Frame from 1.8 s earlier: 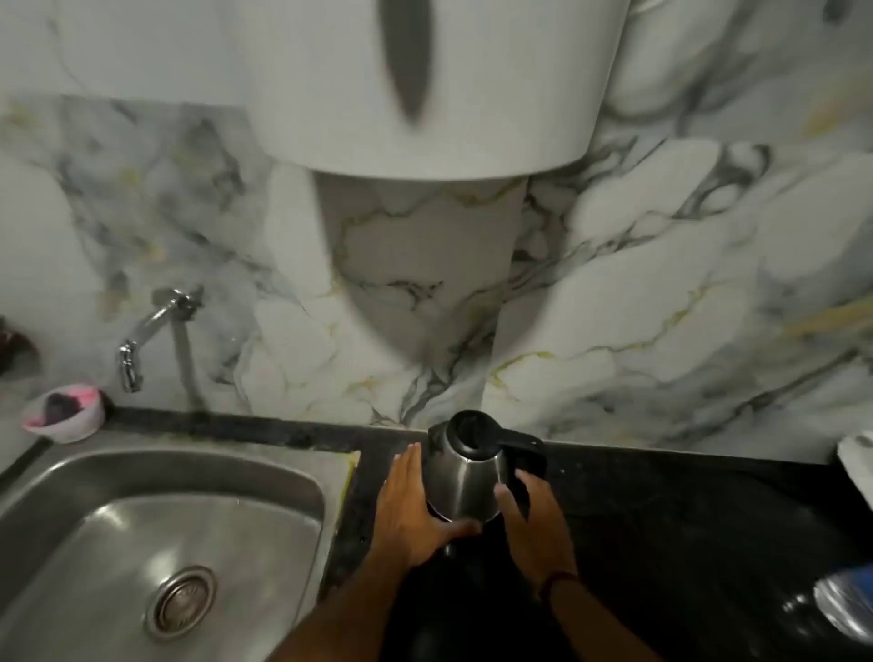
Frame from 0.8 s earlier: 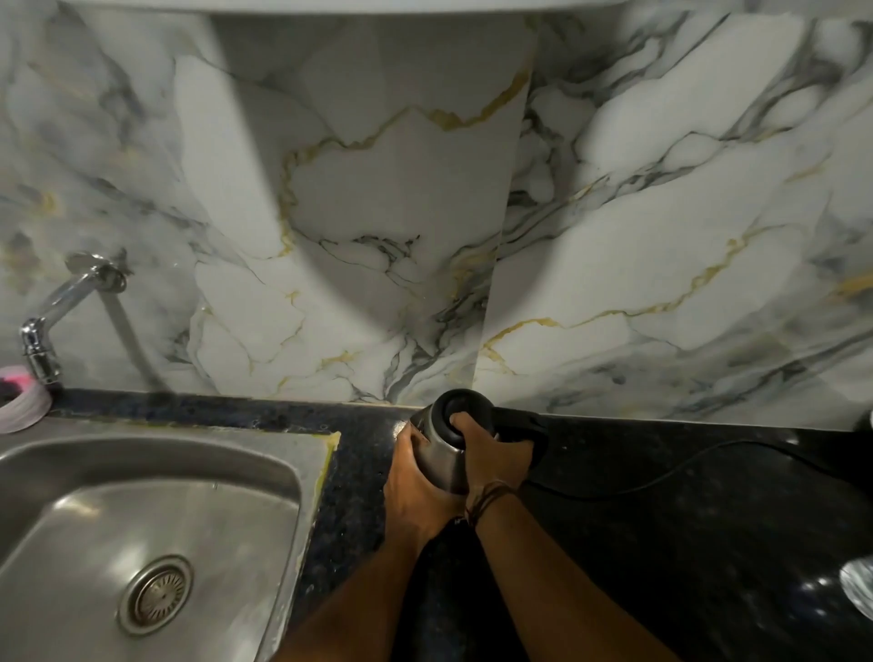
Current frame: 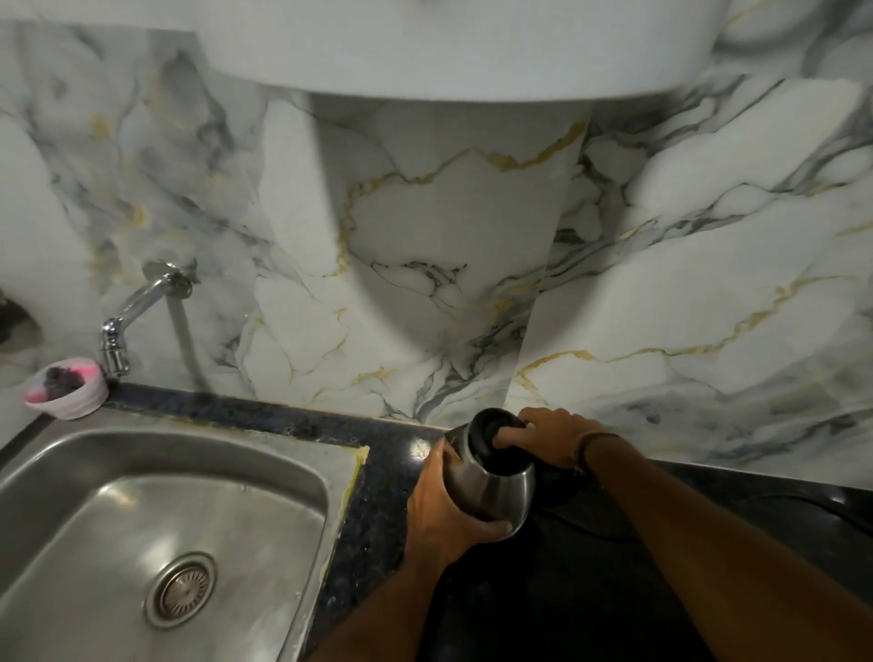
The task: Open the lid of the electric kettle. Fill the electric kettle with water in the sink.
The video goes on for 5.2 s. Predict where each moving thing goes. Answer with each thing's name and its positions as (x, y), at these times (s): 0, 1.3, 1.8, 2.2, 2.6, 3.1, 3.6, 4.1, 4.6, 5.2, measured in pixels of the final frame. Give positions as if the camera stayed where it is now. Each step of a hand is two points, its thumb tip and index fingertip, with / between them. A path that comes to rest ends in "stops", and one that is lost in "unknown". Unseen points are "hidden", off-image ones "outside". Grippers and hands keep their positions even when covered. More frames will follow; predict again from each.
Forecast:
stainless steel electric kettle with black lid and handle: (491, 475) (97, 493) (81, 474) (102, 459) (103, 451) (104, 458) (108, 462) (112, 462) (101, 462) (110, 465)
left hand: (514, 534)/(452, 440) (60, 440)/(91, 416) (136, 347)/(107, 359) (142, 359)/(94, 369) (131, 366)/(106, 376) (134, 366)/(128, 366) stops
right hand: (489, 438)/(515, 445) (168, 392)/(166, 438) (153, 390)/(132, 438) (143, 375)/(165, 417) (145, 370)/(164, 412) (144, 375)/(167, 416) (147, 381)/(173, 425) (159, 378)/(170, 425) (154, 380)/(153, 421) (167, 382)/(155, 424)

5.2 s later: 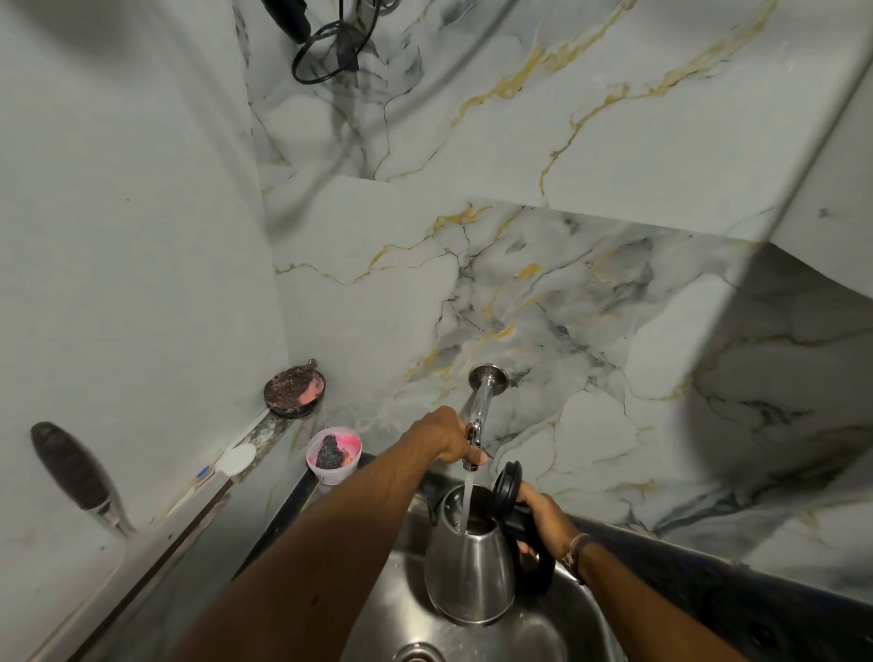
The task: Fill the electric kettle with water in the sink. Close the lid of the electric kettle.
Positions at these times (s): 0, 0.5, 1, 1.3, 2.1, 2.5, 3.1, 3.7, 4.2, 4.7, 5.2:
stainless steel electric kettle with black lid and handle: (473, 557) (475, 561) (475, 563) (473, 562) (473, 567) (472, 570) (472, 569) (484, 577) (592, 642) outside (851, 638)
left hand: (487, 461)/(461, 453) (487, 461)/(459, 453) (487, 461)/(460, 452) (485, 461)/(460, 452) (487, 462)/(461, 454) (486, 460)/(462, 453) (494, 456)/(461, 457) (457, 539)/(414, 504) outside/(539, 584) outside/(753, 618) outside/(778, 585)
right hand: (509, 480)/(493, 518) (510, 485)/(495, 514) (507, 487)/(491, 517) (503, 478)/(489, 522) (501, 487)/(481, 519) (499, 491)/(484, 523) (496, 489)/(481, 527) (518, 500)/(509, 546) (658, 589)/(627, 624) (844, 656)/outside outside/(856, 616)

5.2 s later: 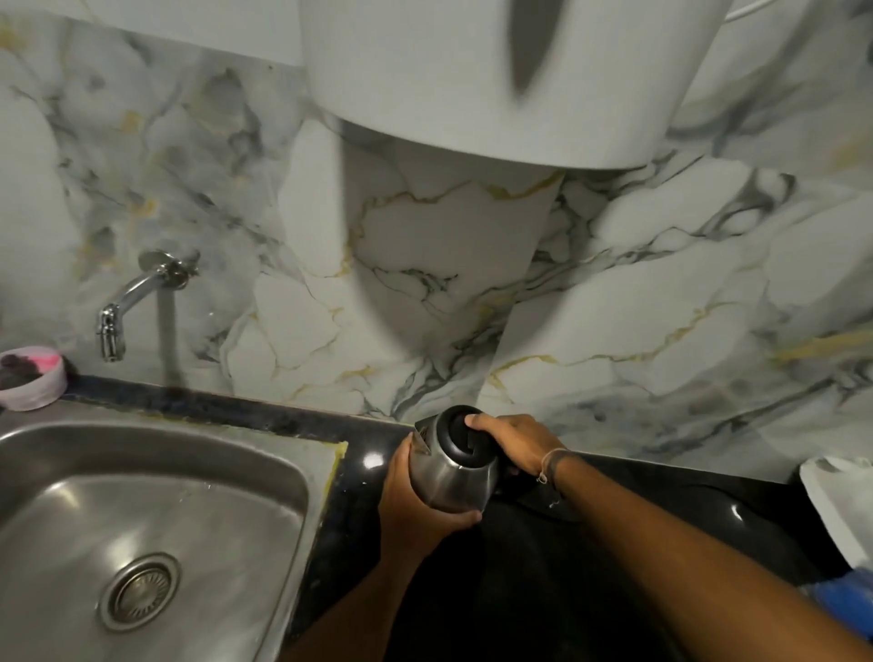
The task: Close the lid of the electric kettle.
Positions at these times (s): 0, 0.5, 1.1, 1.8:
left hand: (488, 519)/(421, 434) (490, 501)/(434, 426) (494, 506)/(438, 426) (499, 515)/(438, 439)
right hand: (467, 413)/(471, 447) (470, 412)/(474, 437) (477, 417)/(481, 441) (491, 409)/(484, 438)

